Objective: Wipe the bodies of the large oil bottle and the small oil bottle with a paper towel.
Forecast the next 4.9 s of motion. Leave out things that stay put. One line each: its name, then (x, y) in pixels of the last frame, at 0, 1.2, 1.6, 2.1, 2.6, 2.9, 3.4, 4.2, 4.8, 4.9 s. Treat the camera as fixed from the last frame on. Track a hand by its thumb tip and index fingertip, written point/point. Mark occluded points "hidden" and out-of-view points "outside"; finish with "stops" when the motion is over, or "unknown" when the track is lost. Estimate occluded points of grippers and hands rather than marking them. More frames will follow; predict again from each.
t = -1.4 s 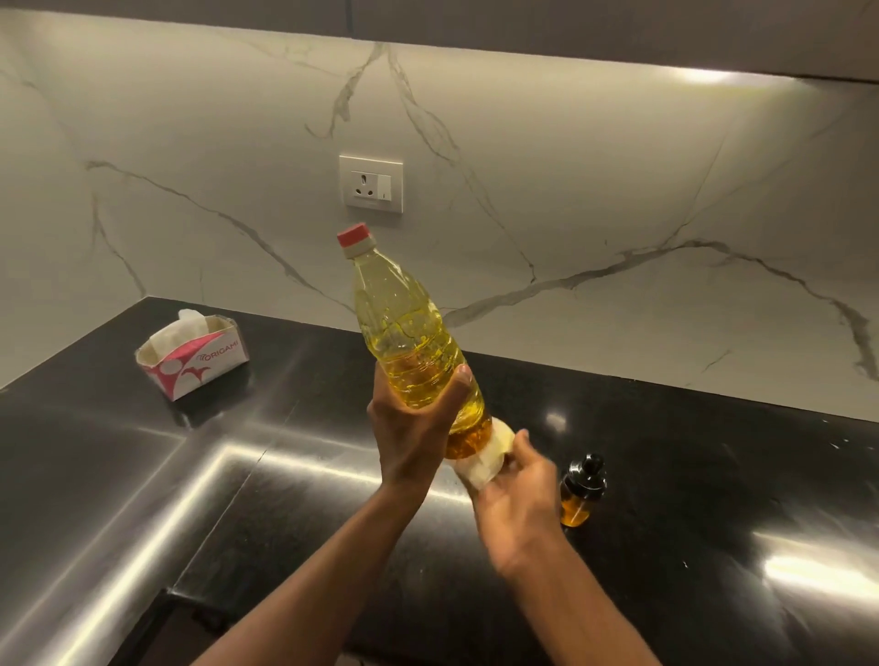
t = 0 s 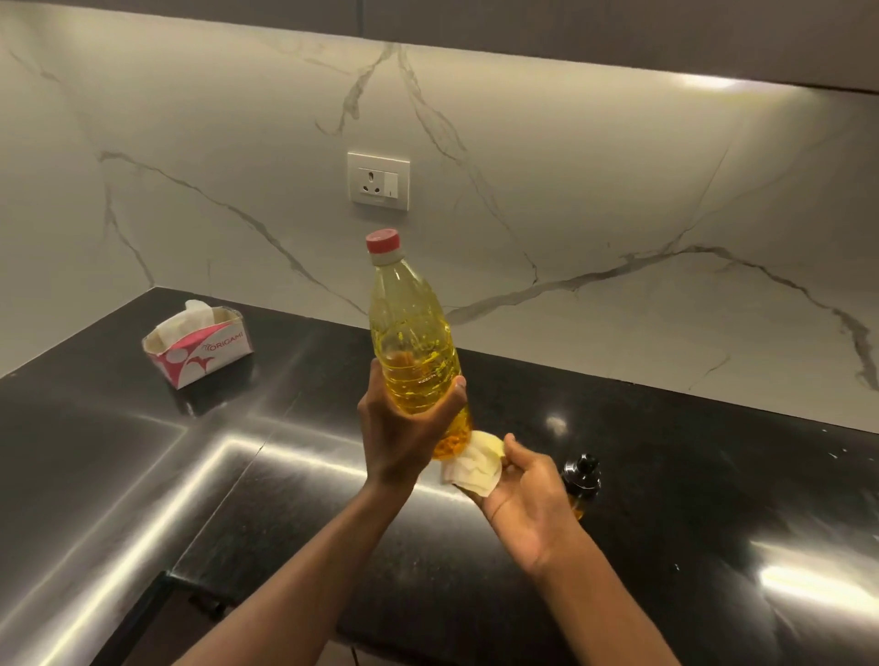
large oil bottle with red cap: (418, 349) (439, 346) (448, 346) (429, 353) (426, 335) (427, 338) (424, 343) (456, 339) (447, 328) (442, 330)
folded paper towel: (475, 463) hidden (491, 460) (469, 436) (481, 391) (482, 407) (478, 389) (497, 433) (476, 443) (490, 445)
left hand: (460, 380)/(415, 352) (477, 370)/(433, 347) (485, 389)/(435, 354) (468, 382)/(417, 359) (467, 356)/(420, 340) (469, 360)/(423, 343) (464, 363)/(423, 347) (491, 369)/(446, 343) (476, 360)/(436, 334) (472, 360)/(433, 334)
right hand: (503, 434)/(471, 436) (482, 405)/(445, 410) (514, 440)/(485, 445) (460, 450)/(462, 421) (481, 401)/(484, 370) (476, 424)/(483, 387) (476, 400)/(469, 365) (524, 405)/(477, 416) (486, 419)/(475, 424) (488, 431)/(492, 432)

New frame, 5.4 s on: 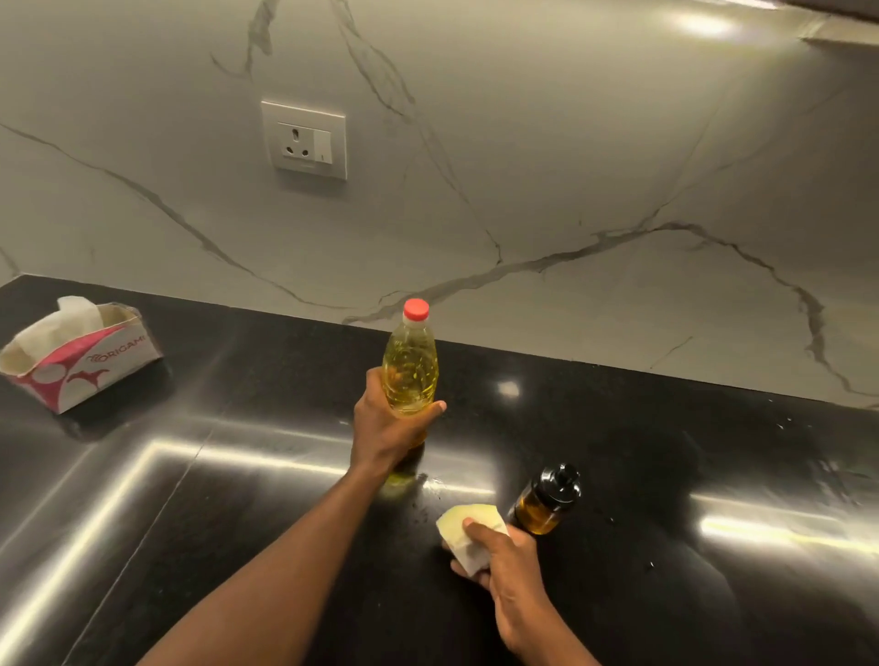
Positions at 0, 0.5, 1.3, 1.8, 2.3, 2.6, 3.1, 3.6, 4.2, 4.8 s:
folded paper towel: (470, 533) (479, 545) (582, 505) (581, 507) (589, 494) (585, 484) (590, 496) (606, 517) (576, 501) (578, 497)
left hand: (443, 405)/(398, 375) (446, 427)/(373, 385) (577, 504)/(574, 475) (579, 504)/(580, 481) (577, 504)/(568, 469) (578, 504)/(570, 469) (576, 503)/(570, 470) (580, 514)/(548, 451) (579, 500)/(557, 466) (574, 506)/(557, 470)
right hand: (465, 529)/(470, 521) (475, 534)/(476, 530) (594, 528)/(578, 482) (591, 533)/(579, 485) (587, 513)/(569, 489) (586, 505)/(564, 498) (588, 501)/(568, 507) (605, 512)/(593, 492) (591, 520)/(574, 473) (573, 507)/(555, 500)

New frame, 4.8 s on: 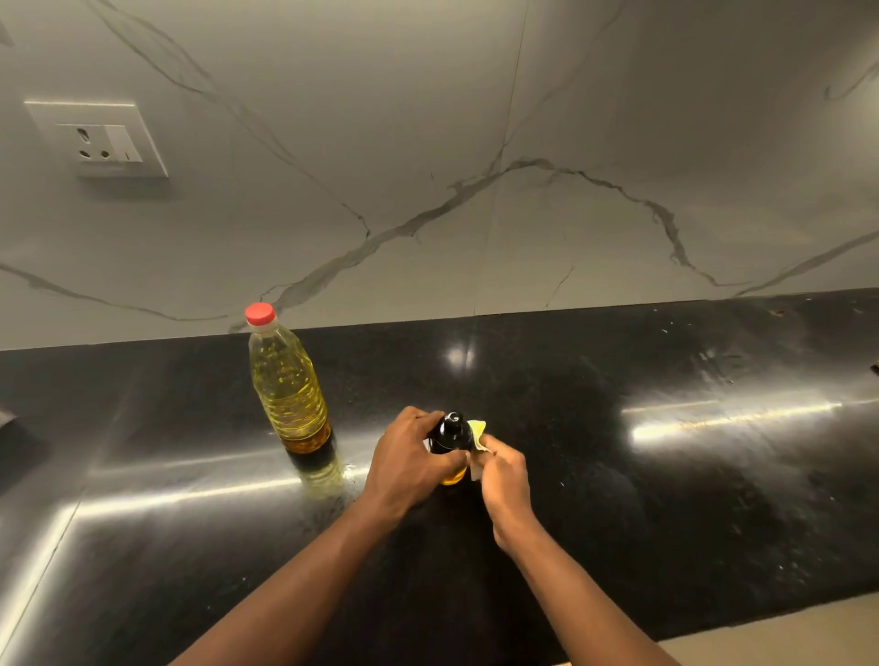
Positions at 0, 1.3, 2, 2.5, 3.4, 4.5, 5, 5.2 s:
folded paper towel: (477, 444) (484, 444) (467, 438) (480, 462) (481, 457) (461, 434) (466, 459) (465, 436)
left hand: (469, 454)/(454, 424) (481, 454)/(456, 421) (465, 468)/(470, 434) (465, 468)/(457, 421) (450, 471)/(458, 415) (455, 467)/(455, 429) (450, 470)/(447, 423) (447, 471)/(448, 427)
right hand: (475, 454)/(455, 453) (487, 454)/(463, 430) (480, 448)/(464, 415) (490, 479)/(480, 494) (483, 453)/(464, 459) (474, 450)/(443, 443) (469, 463)/(453, 475) (466, 449)/(443, 450)

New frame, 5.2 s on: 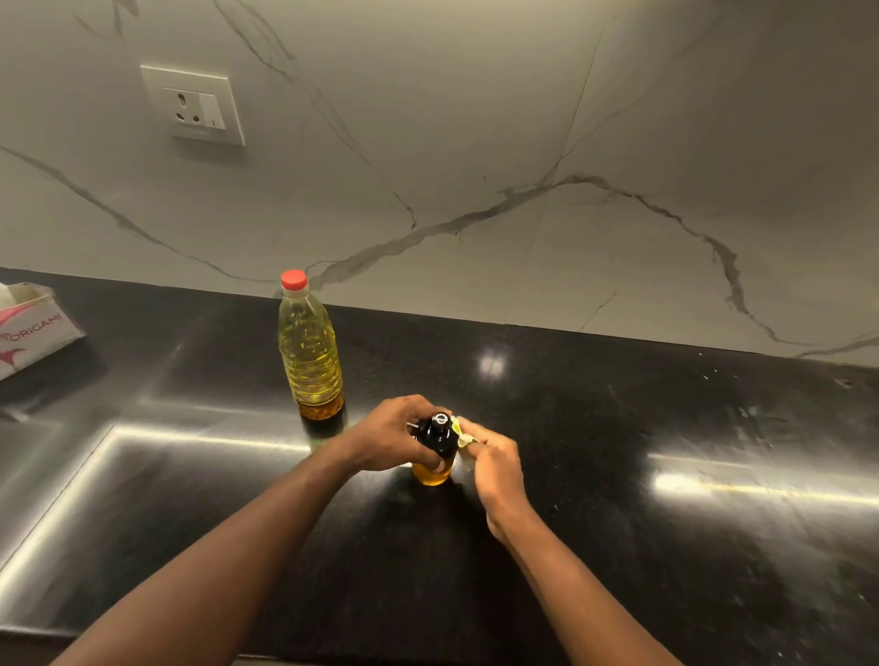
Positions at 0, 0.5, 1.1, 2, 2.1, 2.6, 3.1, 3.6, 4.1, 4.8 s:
folded paper towel: (463, 435) (456, 432) (463, 441) (464, 446) (464, 459) (459, 437) (463, 465) (463, 463) (455, 429) (458, 457)
left hand: (439, 464)/(450, 423) (461, 466)/(447, 417) (456, 461)/(445, 424) (453, 463)/(446, 420) (448, 469)/(451, 421) (460, 465)/(447, 443) (452, 469)/(448, 436) (453, 469)/(449, 433) (444, 465)/(447, 437) (449, 470)/(438, 426)
right hand: (463, 448)/(439, 443) (469, 448)/(451, 413) (476, 462)/(455, 464) (466, 471)/(450, 470) (469, 471)/(456, 478) (469, 454)/(453, 422) (465, 478)/(448, 483) (464, 464)/(449, 474) (462, 440)/(445, 414) (460, 478)/(443, 477)

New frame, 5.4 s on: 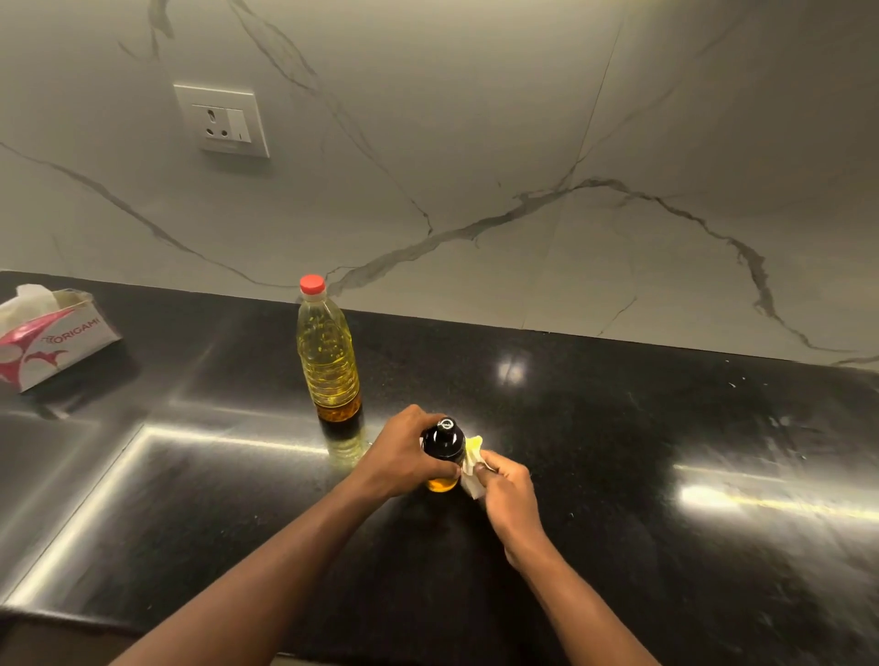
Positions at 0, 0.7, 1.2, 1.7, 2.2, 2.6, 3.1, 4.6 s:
small oil bottle with black top: (442, 455) (442, 454) (452, 439) (461, 408) (460, 402) (463, 423) (467, 420) (461, 390)
folded paper towel: (474, 463) (470, 457) (479, 457) (478, 464) (482, 447) (480, 454) (477, 462) (474, 449)
left hand: (460, 469)/(451, 425) (469, 472)/(447, 433) (478, 459)/(458, 413) (486, 429)/(466, 384) (488, 423)/(469, 378) (487, 446)/(471, 399) (491, 439)/(471, 394) (490, 410)/(462, 361)
right hand: (475, 465)/(456, 463) (465, 455)/(446, 460) (479, 453)/(455, 448) (496, 439)/(468, 438) (516, 413)/(465, 417) (498, 399)/(442, 422) (508, 416)/(451, 430) (517, 406)/(456, 421)

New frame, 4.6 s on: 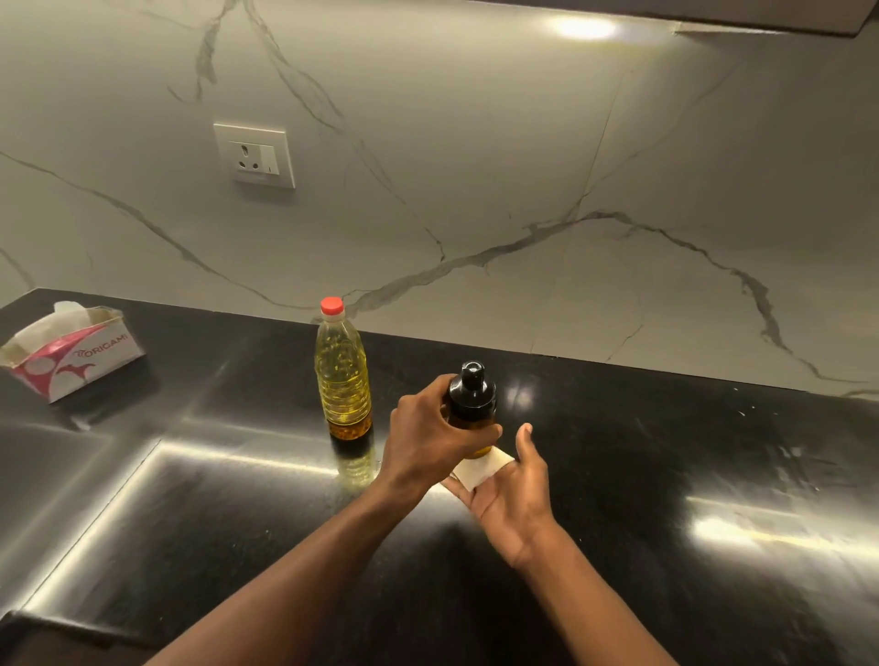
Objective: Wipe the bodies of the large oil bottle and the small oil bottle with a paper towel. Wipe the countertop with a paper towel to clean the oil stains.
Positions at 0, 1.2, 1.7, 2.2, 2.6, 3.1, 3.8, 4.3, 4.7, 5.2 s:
small oil bottle with black top: (471, 409) (451, 405) (451, 406) (458, 417) (429, 401) (433, 410) stops
folded paper towel: (482, 468) (475, 452) (480, 420) (467, 461) (485, 458) (481, 496) (486, 483) (533, 551) (566, 551) (582, 555)
left hand: (499, 429)/(472, 381) (480, 421)/(452, 381) (480, 423)/(455, 382) (481, 433)/(459, 387) (454, 416)/(429, 379) (454, 423)/(431, 388) (443, 439)/(418, 393) (472, 557)/(466, 514) (475, 555)/(461, 512) (465, 552)/(440, 507)
right hand: (525, 427)/(465, 440) (508, 412)/(449, 429) (495, 381)/(438, 401) (475, 405)/(432, 452) (483, 452)/(477, 458) (474, 487)/(474, 489) (478, 482)/(480, 474) (525, 564)/(525, 520) (529, 569)/(558, 528) (535, 570)/(564, 528)

